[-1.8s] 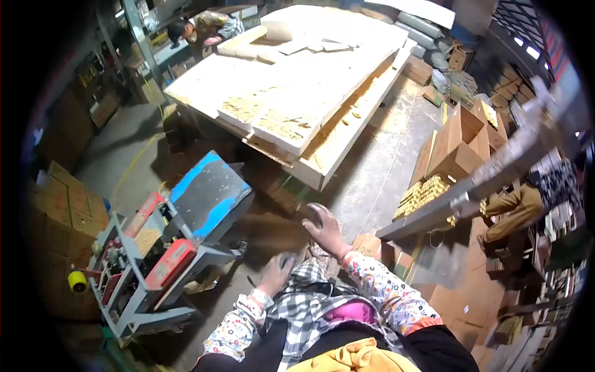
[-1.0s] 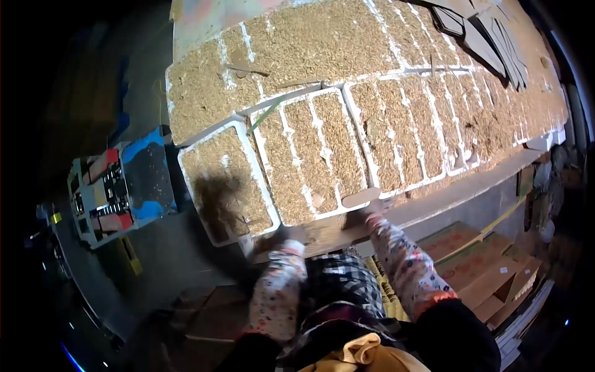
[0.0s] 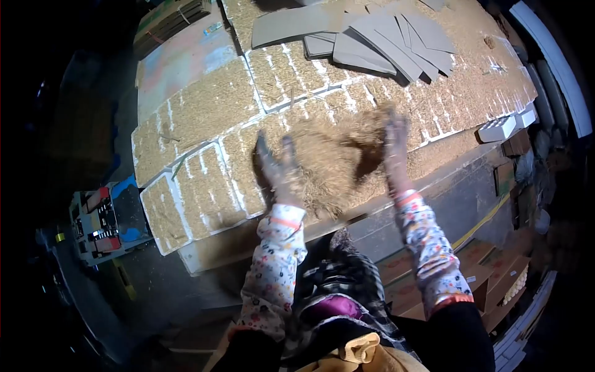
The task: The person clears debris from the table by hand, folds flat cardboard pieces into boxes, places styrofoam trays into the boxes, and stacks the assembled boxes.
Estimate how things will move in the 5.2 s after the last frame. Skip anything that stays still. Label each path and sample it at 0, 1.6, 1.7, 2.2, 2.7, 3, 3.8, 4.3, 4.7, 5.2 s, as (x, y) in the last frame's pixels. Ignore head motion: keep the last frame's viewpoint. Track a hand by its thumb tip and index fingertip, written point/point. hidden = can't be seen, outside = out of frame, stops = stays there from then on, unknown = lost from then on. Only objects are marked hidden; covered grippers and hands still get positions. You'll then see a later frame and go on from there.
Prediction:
white foam tray filled with husks: (165, 214) (171, 215) (166, 223) (250, 162) (375, 90) (382, 89) stops
white foam tray filled with husks: (208, 191) (207, 191) (200, 196) (335, 132) (435, 76) (430, 76) (430, 76) (430, 76) (430, 76) hidden
white foam tray filled with husks: (246, 167) (230, 168) (226, 172) (411, 104) (468, 71) (468, 71) (468, 71) (468, 71) hidden hidden
white foam tray filled with husks: (152, 144) (152, 144) (152, 144) (152, 144) (152, 144) (152, 144) (155, 150) (157, 129) (353, 79) (366, 69)
white foam tray filled with husks: (184, 121) (184, 121) (184, 121) (184, 121) (184, 121) (184, 121) (181, 122) (215, 69) (422, 61) (432, 58)
white foam tray filled with husks: (228, 96) (228, 96) (228, 96) (228, 96) (228, 96) (228, 96) (223, 92) (296, 21) (463, 62) (472, 60)
left hand: (286, 144)/(266, 134) (146, 222)/(157, 216) (140, 228)/(152, 221) (214, 163)/(217, 153) (322, 89)/(319, 70) (143, 155)/(133, 159) (139, 173)/(142, 160) (134, 162)/(155, 154) (330, 71)/(323, 73) (224, 202)/(187, 197)
right hand: (378, 133)/(389, 111) (266, 205)/(284, 184) (266, 211)/(284, 189) (432, 144)/(416, 133) (471, 83)/(478, 93) (244, 129)/(240, 136) (241, 104)/(244, 102) (311, 63)/(319, 48) (470, 98)/(482, 77) (394, 39)/(411, 23)

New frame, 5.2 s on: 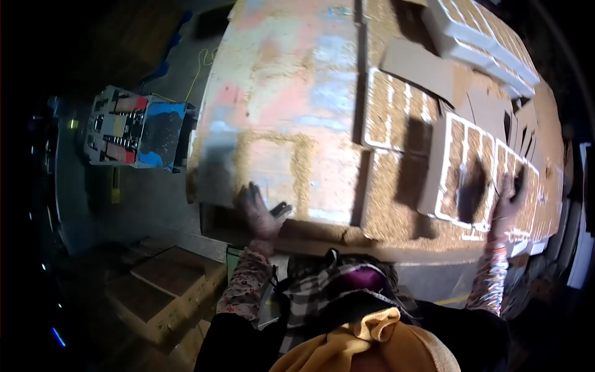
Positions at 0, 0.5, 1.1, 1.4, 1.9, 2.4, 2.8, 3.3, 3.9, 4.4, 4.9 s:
bundle of flat green and brown cartons: outside outside outside outside (280, 49) (281, 153) (290, 205) stops
green and brown cardboard box: hidden hidden hidden hidden hidden hidden hidden (260, 187) (204, 188) (256, 194) (261, 206)
red plastic strap: hidden (224, 48) (224, 48) (224, 48) (231, 41) (236, 142) (216, 189) (209, 245) hidden hidden hidden
white plastic strap: hidden hidden (284, 23) (284, 23) (288, 20) (309, 141) (279, 198) (313, 291) hidden hidden hidden
left hand: (290, 205)/(257, 182) (299, 178)/(289, 150) (259, 178)/(250, 163) (281, 155)/(278, 134) (201, 66)/(201, 65) (199, 175)/(206, 171) (198, 188)/(186, 179) (180, 245)/(180, 238) (109, 165)/(111, 158) (203, 255)/(195, 206) (195, 197)/(201, 168)
right hand: (501, 182)/(518, 175) (290, 154)/(286, 144) (322, 242)/(333, 221) (325, 181)/(332, 172) (338, 15)/(333, 17) (348, 152)/(336, 148) (298, 198)/(315, 181) (344, 282)/(355, 265) (356, 201)/(388, 184) (301, 174)/(350, 132) (347, 205)/(334, 181)

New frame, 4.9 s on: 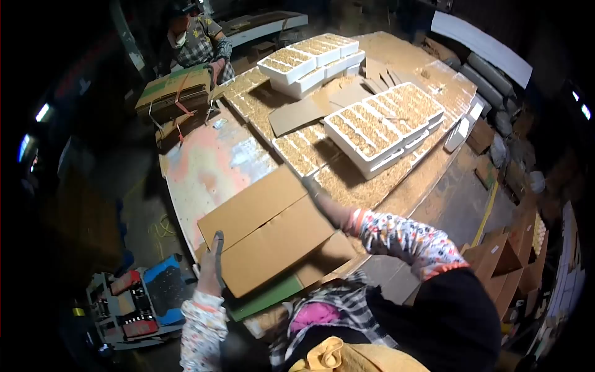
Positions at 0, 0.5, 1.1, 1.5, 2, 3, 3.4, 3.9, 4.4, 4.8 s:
white foam tray filled with husks: (364, 130) (364, 130) (361, 144) (290, 163) (250, 218) (263, 229) (263, 229) (263, 229) hidden hidden
green and brown cardboard box: (270, 231) (249, 235) (250, 237) (249, 229) (253, 234) (259, 221) (259, 226) (243, 218) stops
plain cardboard divider sheet: (299, 114) (299, 114) (299, 114) (299, 114) (299, 114) (272, 121) (271, 122) (221, 175) (248, 215) (253, 226)
left hand: (226, 254)/(219, 240) (201, 239)/(191, 220) (201, 235)/(190, 219) (197, 213)/(199, 208) (206, 218)/(196, 206) (213, 218)/(196, 212) (212, 229)/(191, 215) (190, 196)/(161, 175) (246, 228)/(237, 210) (231, 238)/(231, 246)
right hand: (306, 183)/(293, 184) (339, 170)/(343, 161) (380, 157)/(383, 149) (330, 156)/(320, 140) (281, 183)/(280, 159) (279, 146)/(283, 127) (281, 139)/(283, 124) (262, 189)/(254, 189) (266, 192)/(252, 187) (272, 194)/(273, 189)

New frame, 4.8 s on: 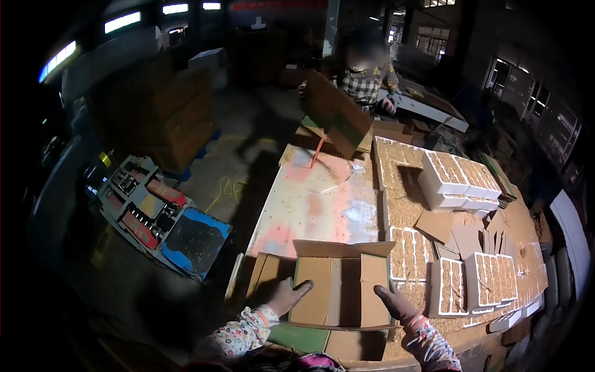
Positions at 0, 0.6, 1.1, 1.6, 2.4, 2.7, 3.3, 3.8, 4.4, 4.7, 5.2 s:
green and brown cardboard box: (342, 286) (294, 223) (289, 217) stops
green and brown cardboard box: hidden hidden hidden hidden (324, 299) (342, 290) (350, 277) (346, 278) (349, 298) (347, 293) (344, 293)
plain cardboard divider sheet: (339, 293) (290, 221) hidden hidden (288, 218) stops
left hand: (311, 283)/(299, 283) (310, 272)/(301, 257) (218, 311)/(216, 297) outside (273, 272)/(258, 258) (257, 257)/(250, 243) (240, 370)/(240, 364) outside (272, 268)/(267, 246) (255, 343)/(253, 333) (268, 301)/(260, 284)
right hand: (378, 285)/(378, 279) (317, 230)/(320, 230) (376, 325)/(391, 314) (382, 355)/(396, 343) (391, 279)/(394, 273) (429, 271)/(439, 263) (445, 283)/(446, 272) (449, 288)/(451, 275) (449, 298)/(448, 292) (447, 308)/(447, 302) (447, 305)/(447, 300)

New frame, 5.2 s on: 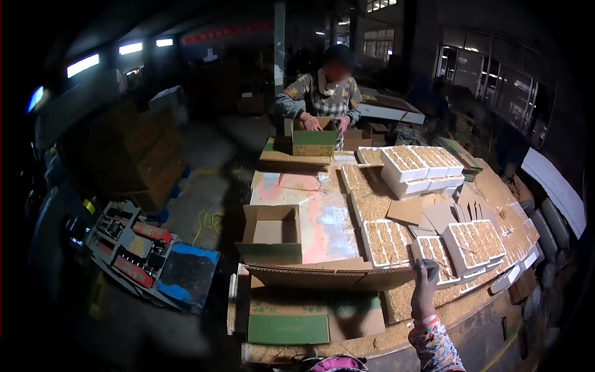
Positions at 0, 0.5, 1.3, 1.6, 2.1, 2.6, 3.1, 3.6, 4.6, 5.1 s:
white foam tray filled with husks: (434, 256) (434, 256) (434, 256) (434, 256) (434, 256) (434, 256) (434, 256) (430, 267) (353, 248) (319, 275)
green and brown cardboard box: (330, 277) (328, 271) (334, 261) (328, 270) (338, 282) (326, 284) (317, 286) (308, 281) (332, 299) (321, 278)
left hand: (266, 299)/(256, 288) (243, 277)/(221, 258) (327, 289)/(315, 282) (308, 284)/(293, 265) (304, 276)/(310, 278) (273, 274)/(260, 257) (274, 265)/(271, 246) (277, 270)/(275, 250) (277, 257)/(282, 250) (283, 261)/(273, 238)
right hand: (425, 266)/(424, 262) (418, 252)/(421, 248) (361, 229)/(368, 217) (367, 245)/(359, 237) (374, 272)/(370, 266) (360, 268)/(363, 260) (445, 280)/(443, 282) (434, 284)/(441, 279) (385, 219)/(378, 225) (353, 257)/(355, 250)

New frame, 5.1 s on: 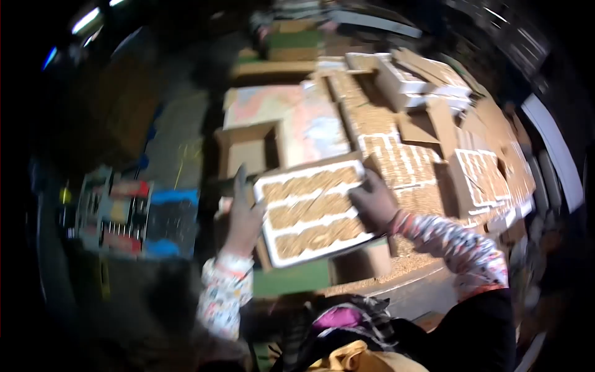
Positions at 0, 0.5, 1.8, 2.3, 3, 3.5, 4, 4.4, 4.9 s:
white foam tray filled with husks: (311, 212) (325, 210) hidden hidden hidden hidden hidden hidden hidden
green and brown cardboard box: (314, 219) (326, 204) (319, 210) (319, 210) (319, 215) (307, 215) (248, 138) (227, 143) (227, 143)
green and brown cardboard box: hidden hidden hidden hidden hidden hidden (309, 246) (309, 246) (329, 193)
plain cardboard divider sheet: (443, 130) (448, 119) (312, 205) (317, 220) (314, 221) (303, 218) (259, 144) (230, 144) (230, 144)
left hand: (263, 203)/(246, 172) (283, 196)/(267, 165) (309, 258)/(312, 205) (262, 226)/(257, 206) (327, 235)/(325, 201) (287, 220)/(271, 214) (212, 190)/(215, 185) (246, 199)/(227, 197) (251, 209)/(252, 202)
right hand: (355, 190)/(356, 179) (432, 129)/(447, 123) (345, 237)/(330, 207) (380, 193)/(371, 191) (378, 188)/(373, 181) (358, 204)/(352, 199) (309, 135)/(306, 137) (373, 183)/(369, 179) (405, 166)/(402, 152)

